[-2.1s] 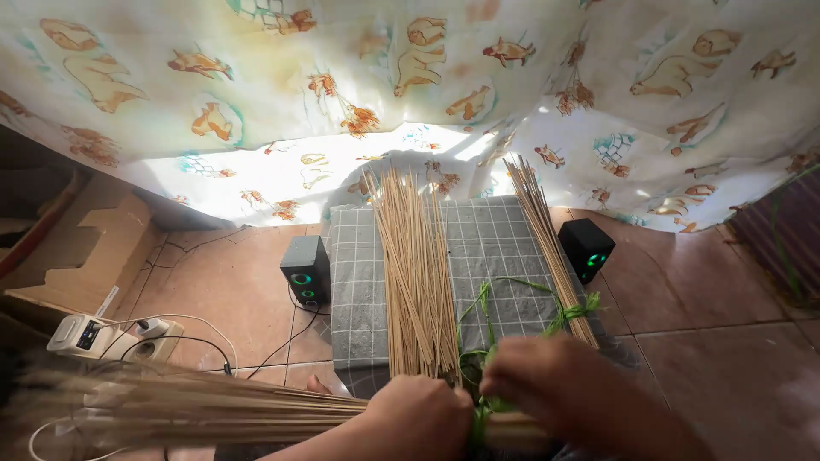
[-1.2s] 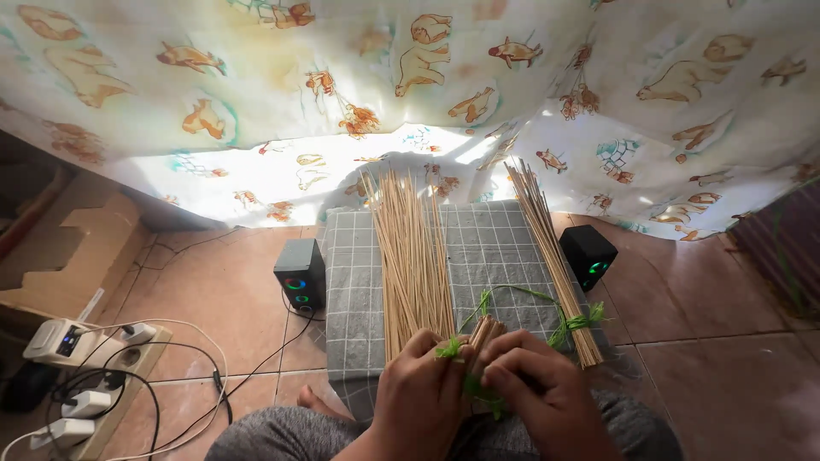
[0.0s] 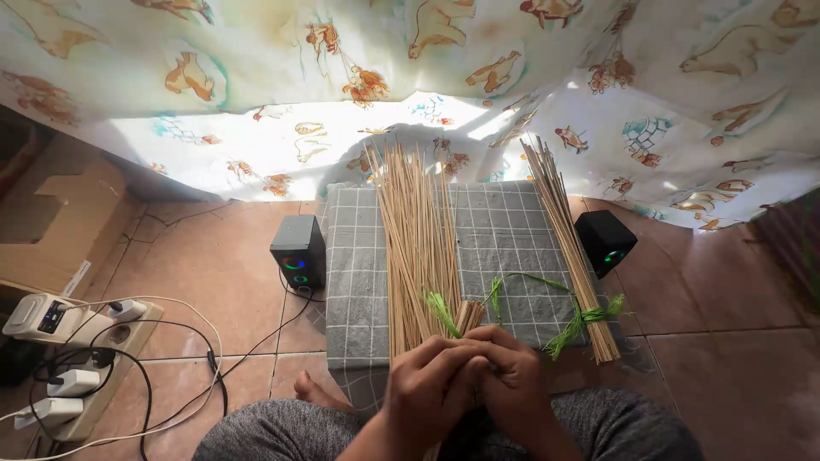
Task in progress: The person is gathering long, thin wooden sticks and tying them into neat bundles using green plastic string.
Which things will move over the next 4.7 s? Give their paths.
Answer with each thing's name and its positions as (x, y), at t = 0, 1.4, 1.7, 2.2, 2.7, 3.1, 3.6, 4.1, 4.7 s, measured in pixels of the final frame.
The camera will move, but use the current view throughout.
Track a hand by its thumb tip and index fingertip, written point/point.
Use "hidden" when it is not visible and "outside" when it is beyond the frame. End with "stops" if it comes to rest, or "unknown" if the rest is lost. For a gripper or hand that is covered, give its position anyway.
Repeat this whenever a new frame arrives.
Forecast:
bundle of thin wooden sticks: (459, 346) (449, 392) (450, 397) (446, 397) (443, 399) (436, 403) (439, 400) (444, 398) (436, 391)
green plastic string: (448, 323) (478, 344) (475, 345) (474, 358) (472, 367) (463, 368) (464, 354) (461, 360) (459, 363)
left hand: (477, 360)/(478, 351) (464, 365)/(455, 358) (464, 359)/(457, 355) (461, 361)/(461, 354) (454, 354)/(454, 372) (450, 341)/(453, 357) (445, 356)/(458, 348) (444, 338)/(433, 341) (426, 335)/(428, 350)
right hand: (467, 364)/(453, 352) (479, 346)/(475, 342) (478, 341)/(475, 341) (479, 354)/(482, 313) (474, 362)/(479, 346) (448, 388)/(463, 328) (465, 359)/(468, 346) (480, 362)/(480, 376) (490, 380)/(475, 356)

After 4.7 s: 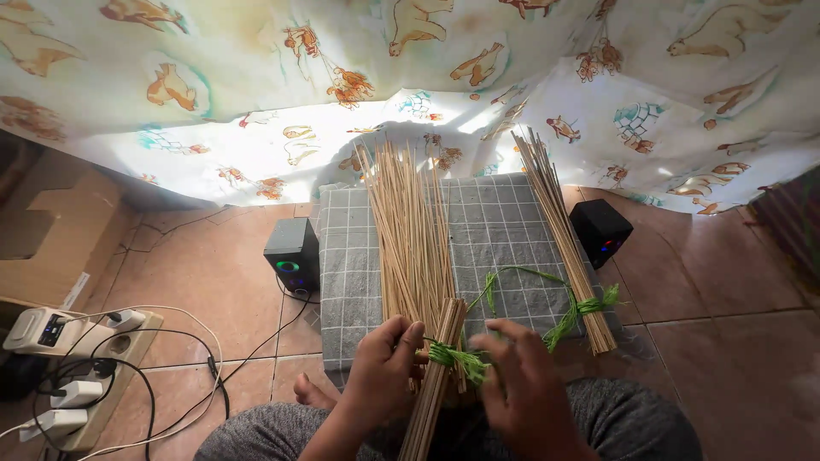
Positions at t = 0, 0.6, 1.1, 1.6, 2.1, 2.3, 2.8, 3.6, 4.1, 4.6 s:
bundle of thin wooden sticks: (433, 387) (479, 375) (589, 217) (571, 221) (581, 232) (589, 233) (592, 235) (577, 228) (559, 221) (559, 221)
green plastic string: (455, 359) hidden hidden hidden hidden hidden hidden (591, 312) (595, 295) (595, 295)
left hand: (422, 332)/(425, 347) (335, 296)/(342, 286) (371, 305)/(381, 296) (386, 309)/(393, 302) (400, 311)/(402, 304) (403, 313)/(404, 307) (406, 312)/(407, 305) (411, 316)/(412, 310) stops
right hand: (486, 374)/(471, 351) (639, 362)/(641, 326) (635, 307)/(657, 300) (597, 272)/(607, 267) (590, 275)/(593, 276) (585, 271)/(601, 264) (596, 276)/(610, 271) (579, 271)/(595, 266) (530, 358)/(533, 338) (563, 353)/(553, 348)

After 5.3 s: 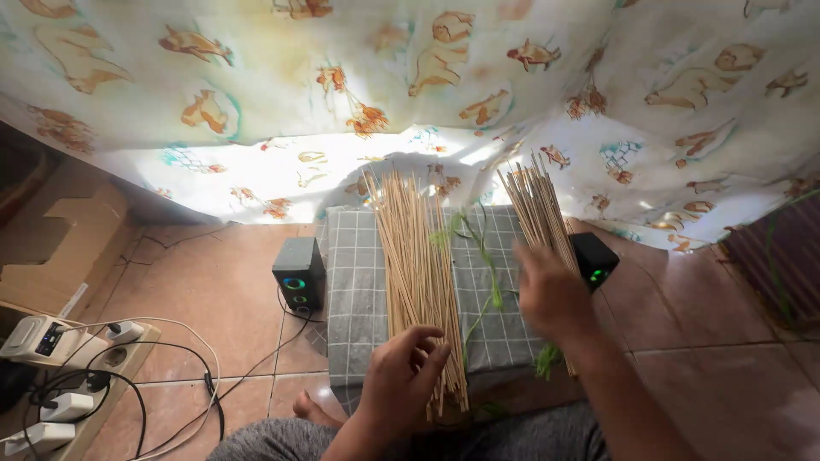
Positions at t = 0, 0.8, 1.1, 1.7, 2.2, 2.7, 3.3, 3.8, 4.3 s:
green plastic string: hidden (493, 351) (526, 360) (524, 312) (463, 349) (508, 279) (539, 314) stops
left hand: (444, 353)/(441, 340) (442, 351)/(437, 340) (492, 381)/(482, 332) (411, 330)/(420, 338) (420, 317)/(432, 315) (413, 319)/(418, 297) (426, 340)/(422, 304) (437, 346)/(418, 311) (418, 344)/(414, 311)
right hand: (531, 283)/(519, 251) (510, 348)/(503, 337) (541, 349)/(540, 339) (640, 301)/(650, 288) (489, 350)/(474, 336) (522, 275)/(518, 262) (500, 317)/(502, 300) (446, 370)/(457, 332) (451, 367)/(466, 327)

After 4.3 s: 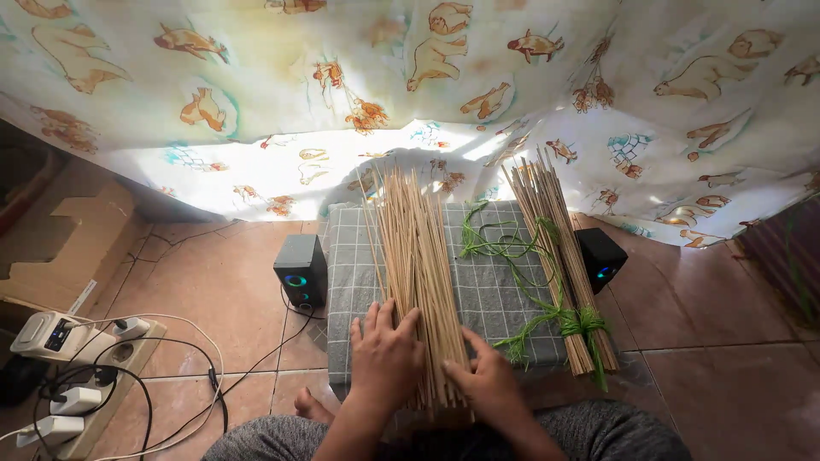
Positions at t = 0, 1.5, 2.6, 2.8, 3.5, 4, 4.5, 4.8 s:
bundle of thin wooden sticks: (434, 282) (432, 286) (436, 286) (437, 288) (438, 290) (439, 288) (450, 289) (449, 290)
right hand: (449, 368)/(465, 327) (437, 372)/(455, 330) (448, 378)/(466, 337) (447, 375)/(466, 339) (445, 381)/(465, 338) (449, 380)/(467, 335) (462, 370)/(462, 344) (450, 358)/(470, 339)

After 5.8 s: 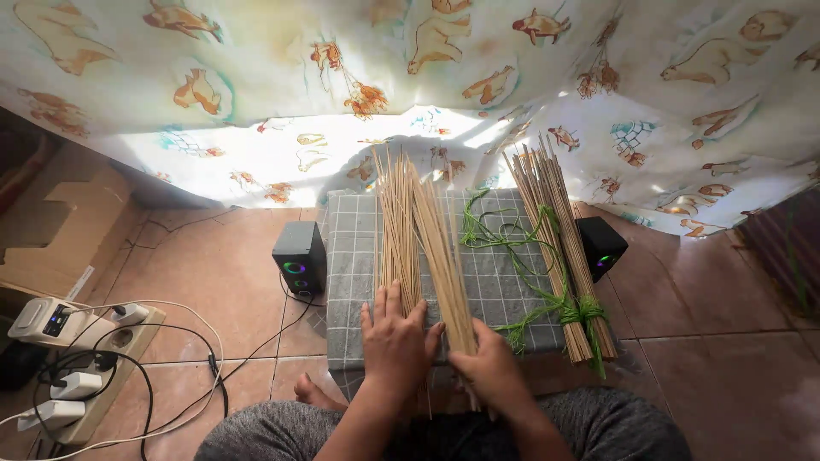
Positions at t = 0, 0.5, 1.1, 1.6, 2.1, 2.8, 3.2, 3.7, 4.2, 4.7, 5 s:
bundle of thin wooden sticks: (445, 271) (502, 256) (467, 249) (478, 251) (458, 252) (373, 225) (434, 177) (497, 168) (510, 224) (636, 197) (636, 201)
left hand: (436, 328)/(421, 301) (435, 327)/(420, 298) (450, 313)/(444, 308) (449, 312)/(456, 313) (446, 313)/(454, 305) (460, 303)/(458, 308) (476, 256)/(478, 251) (491, 282)/(492, 282) (498, 371)/(508, 343) (488, 341)/(487, 327) (486, 344)/(483, 340)
right hand: (458, 359)/(461, 325) (521, 363)/(515, 335) (477, 359)/(475, 330) (487, 361)/(480, 331) (465, 357)/(456, 322) (443, 364)/(475, 312) (467, 339)/(505, 290) (479, 330)/(511, 283) (464, 309)/(464, 267) (475, 281)/(490, 250) (463, 299)/(475, 262)

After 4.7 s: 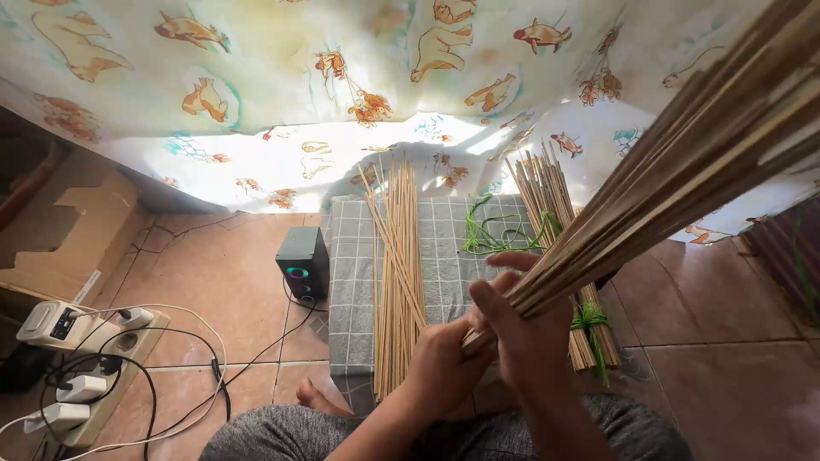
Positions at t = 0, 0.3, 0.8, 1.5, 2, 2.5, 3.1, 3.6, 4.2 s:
bundle of thin wooden sticks: (634, 211) (634, 215) (578, 209) (628, 221) (628, 240) (617, 227) (454, 193) (419, 194) (406, 203)
green plastic string: (545, 315) (545, 315) (545, 315) (545, 315) (545, 315) (545, 315) (545, 315) (530, 327) (483, 322)
left hand: (488, 352)/(488, 337) (487, 355)/(484, 351) (423, 326)/(432, 291) (491, 390)/(490, 313) (486, 373)/(486, 334) (464, 339)/(454, 302) (459, 338)/(458, 347) (458, 338)/(465, 342) (458, 312)/(470, 323)
right hand: (476, 293)/(491, 262) (464, 311)/(476, 274) (465, 295)/(467, 290) (473, 322)/(472, 307) (491, 305)/(508, 316) (493, 283)/(500, 300) (577, 294)/(576, 268) (544, 322)/(542, 313) (470, 334)/(472, 298)

